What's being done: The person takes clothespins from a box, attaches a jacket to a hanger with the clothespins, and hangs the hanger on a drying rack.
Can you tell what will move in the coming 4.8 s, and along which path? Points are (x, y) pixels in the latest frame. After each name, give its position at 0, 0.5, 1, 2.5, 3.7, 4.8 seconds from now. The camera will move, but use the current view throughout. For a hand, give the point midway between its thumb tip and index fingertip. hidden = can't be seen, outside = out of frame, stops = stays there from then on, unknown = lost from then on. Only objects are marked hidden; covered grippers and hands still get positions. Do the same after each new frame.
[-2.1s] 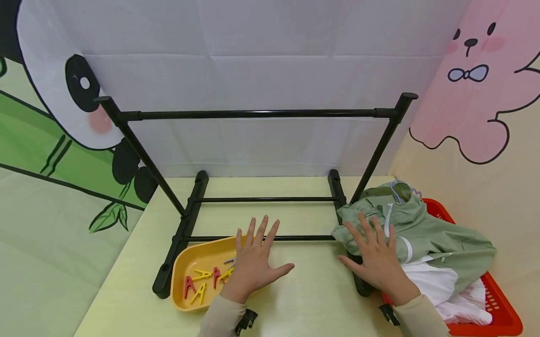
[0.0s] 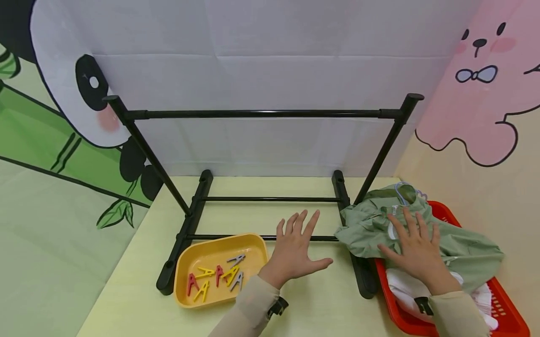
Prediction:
left hand: (317, 234) (323, 234) (328, 234) (342, 234) unknown
right hand: (375, 229) (382, 226) (392, 222) (414, 222) (420, 225) (422, 229)

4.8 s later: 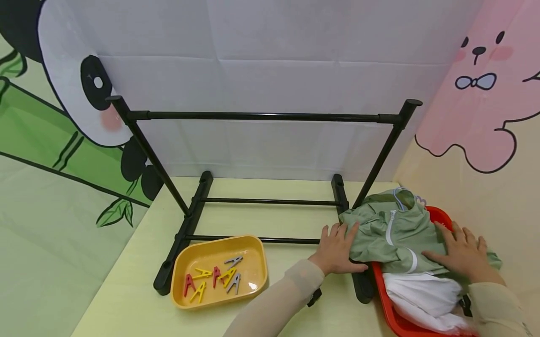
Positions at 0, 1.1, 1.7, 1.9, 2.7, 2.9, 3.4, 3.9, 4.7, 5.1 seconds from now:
left hand: (354, 243) (354, 246) (354, 244) (353, 244) (351, 240) (350, 239) (349, 238) (346, 237) (343, 233) (342, 232)

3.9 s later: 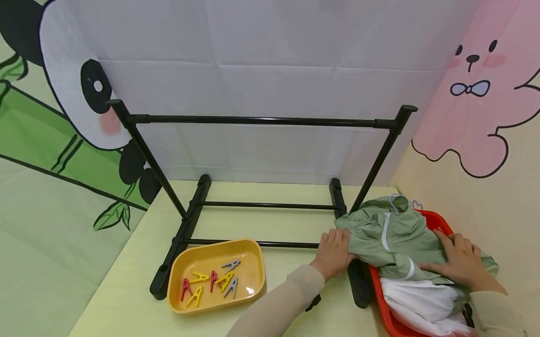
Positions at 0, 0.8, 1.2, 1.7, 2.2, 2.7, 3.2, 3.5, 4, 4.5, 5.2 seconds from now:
left hand: (344, 241) (340, 237) (339, 236) (339, 236) (338, 236) (339, 236) (339, 234) (339, 233) (338, 231) stops
right hand: (418, 247) (417, 240) (418, 239) (420, 231) (426, 224) (434, 220) (438, 218) (440, 218) (441, 215) (443, 214) (446, 214)

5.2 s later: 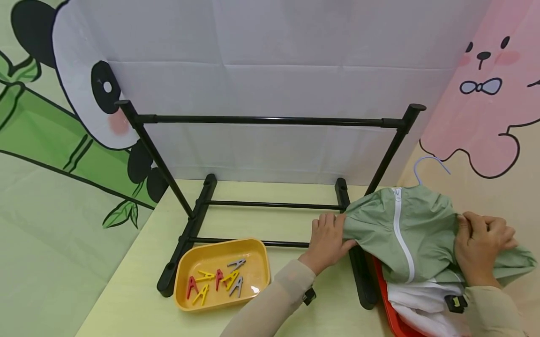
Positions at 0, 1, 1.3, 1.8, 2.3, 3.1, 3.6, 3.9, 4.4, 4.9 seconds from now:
left hand: (342, 228) (338, 225) (336, 225) (330, 223) (326, 222) (324, 224) stops
right hand: (455, 214) (462, 213) (461, 212) (456, 212) (457, 214) (461, 215) (459, 214) (461, 216) (462, 219) (464, 221)

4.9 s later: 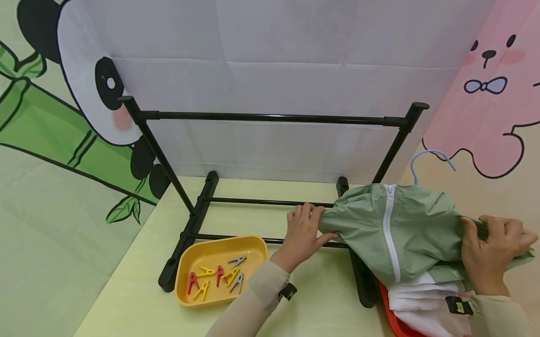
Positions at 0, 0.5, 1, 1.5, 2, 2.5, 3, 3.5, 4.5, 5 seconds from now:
left hand: (322, 223) (313, 220) (299, 217) (286, 218) (274, 217) (259, 218) (249, 225) (243, 231) (232, 247) (229, 251)

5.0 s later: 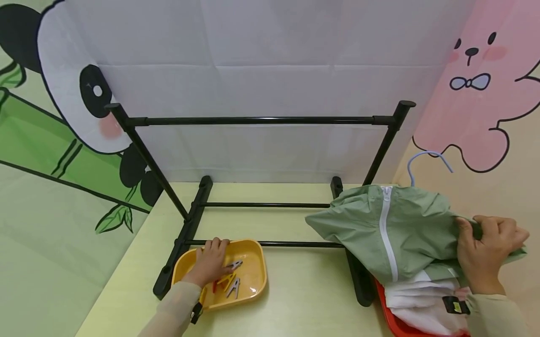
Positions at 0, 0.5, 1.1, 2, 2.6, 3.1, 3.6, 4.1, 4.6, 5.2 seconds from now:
blue-gray clothespin: (235, 265) (235, 265) (235, 265) (237, 264) (235, 268) (235, 262) (236, 256) (238, 247) (251, 240) (264, 234)
left hand: (225, 256) (223, 262) (223, 264) (226, 269) (226, 268) (227, 264) (226, 259) (229, 248) (240, 241) (254, 235)
right hand: (460, 221) (460, 222) (460, 222) (460, 222) (459, 222) (458, 221) (459, 222) (460, 221) (452, 217) (446, 215)

